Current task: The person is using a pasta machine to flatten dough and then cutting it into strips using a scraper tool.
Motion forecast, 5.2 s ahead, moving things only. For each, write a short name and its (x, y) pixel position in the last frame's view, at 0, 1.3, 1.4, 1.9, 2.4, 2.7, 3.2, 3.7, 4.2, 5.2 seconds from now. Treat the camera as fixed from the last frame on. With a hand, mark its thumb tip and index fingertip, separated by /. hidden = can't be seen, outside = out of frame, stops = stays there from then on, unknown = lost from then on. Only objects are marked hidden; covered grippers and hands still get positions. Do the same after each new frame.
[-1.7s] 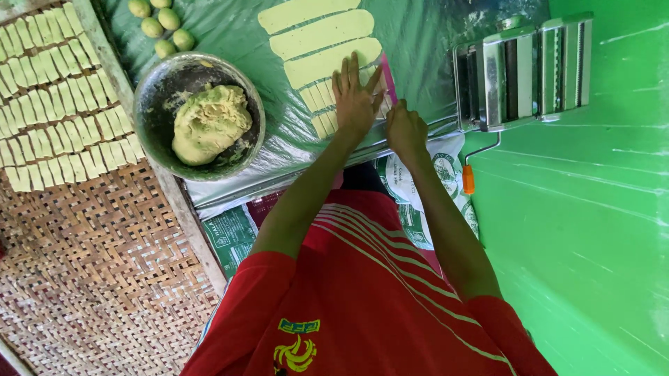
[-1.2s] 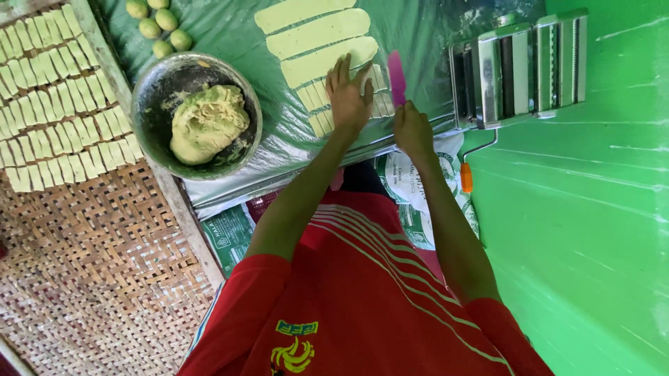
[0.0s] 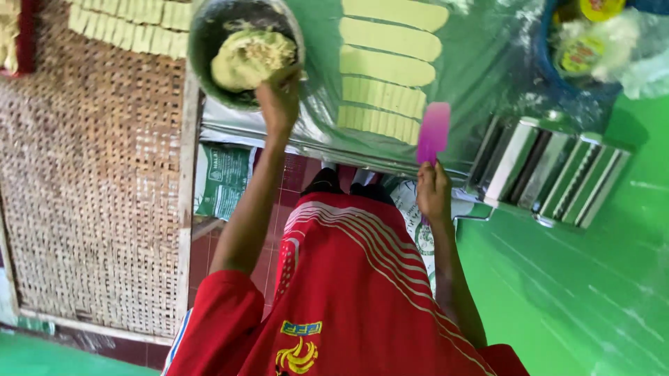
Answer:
pink plastic knife: (432, 139) (299, 119) (315, 111) (338, 73) (335, 70) (331, 68) (334, 75) (329, 90) (329, 81) (382, 91)
left hand: (297, 76)/(301, 65) (237, 57)/(231, 29) (237, 56)/(233, 33) (241, 56)/(237, 32) (311, 109)/(321, 93) (320, 80)/(328, 56) (321, 70)/(326, 46) (317, 67)/(321, 43) (315, 85)/(322, 61) (323, 85)/(328, 57)
right hand: (429, 165)/(420, 176) (302, 144)/(303, 155) (317, 138)/(313, 145) (329, 95)/(336, 105) (330, 91)/(338, 101) (326, 91)/(333, 101) (329, 94)/(335, 105) (321, 109)/(329, 120) (322, 102)/(327, 110) (376, 112)/(370, 122)

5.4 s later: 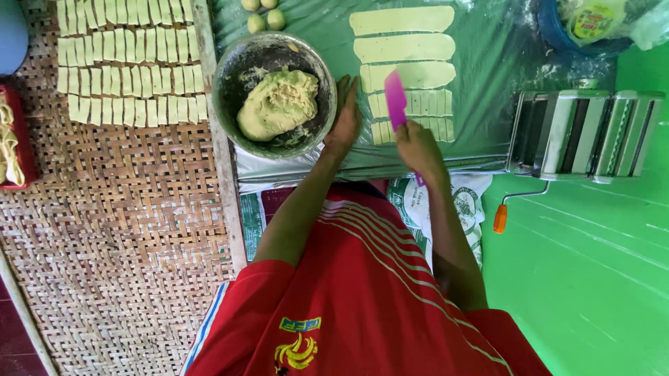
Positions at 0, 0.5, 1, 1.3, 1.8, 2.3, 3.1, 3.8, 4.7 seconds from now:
pink plastic knife: (396, 107) (381, 108) (377, 88) (377, 90) (383, 91) (381, 83) (383, 103) (379, 82) (382, 105)
left hand: (354, 106)/(358, 78) (353, 104)/(361, 78) (331, 94)/(343, 74) (330, 99)/(348, 74) (360, 100)/(371, 74) stops
right hand: (396, 136)/(394, 147) (382, 131)/(383, 141) (372, 111)/(379, 118) (370, 116)/(378, 122) (383, 111)/(386, 120) (380, 106)/(384, 114) (381, 126)/(387, 135) (375, 108)/(382, 113) (381, 129)/(384, 141)

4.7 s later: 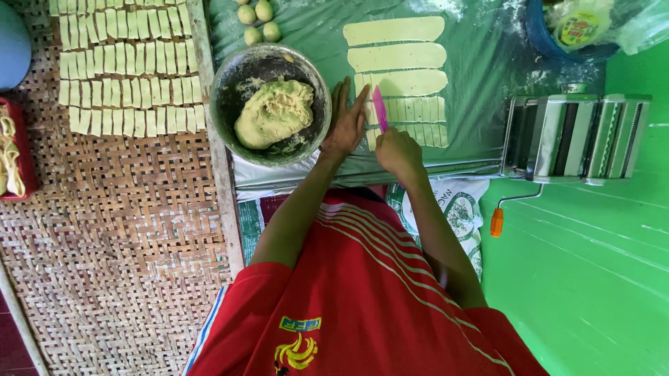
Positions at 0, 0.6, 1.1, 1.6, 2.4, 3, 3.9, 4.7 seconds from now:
pink plastic knife: (380, 114) (388, 98) (382, 93) (385, 103) (382, 91) (387, 112) (389, 92) (392, 111)
left hand: (361, 110)/(367, 86) (371, 108)/(374, 81) (372, 109)/(373, 83) (373, 108)/(373, 82) (372, 110)/(371, 84) (373, 109)/(373, 83) (382, 116)/(382, 87) (383, 116)/(382, 88)
right hand: (379, 137)/(383, 148) (388, 117)/(391, 125) (378, 118)/(387, 123) (383, 126)/(387, 134) (379, 115)/(385, 124) (387, 131)/(391, 141) (386, 113)/(393, 121) (390, 131)/(395, 144)

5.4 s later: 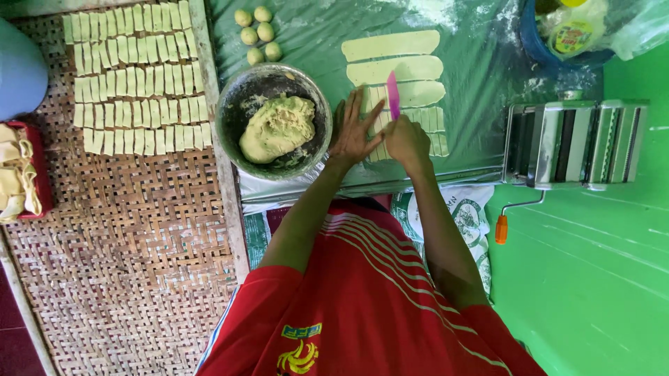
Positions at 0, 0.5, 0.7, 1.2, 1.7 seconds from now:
pink plastic knife: (393, 101) (401, 102) (400, 101) (402, 116) (400, 105)
left hand: (385, 129)/(385, 99) (389, 132)/(388, 102) (389, 132)/(387, 101) (375, 117)/(361, 87) (375, 118)/(356, 89)
right hand: (390, 121)/(395, 132) (402, 121)/(405, 132) (401, 120)/(404, 131) (403, 137)/(407, 148) (401, 126)/(405, 136)

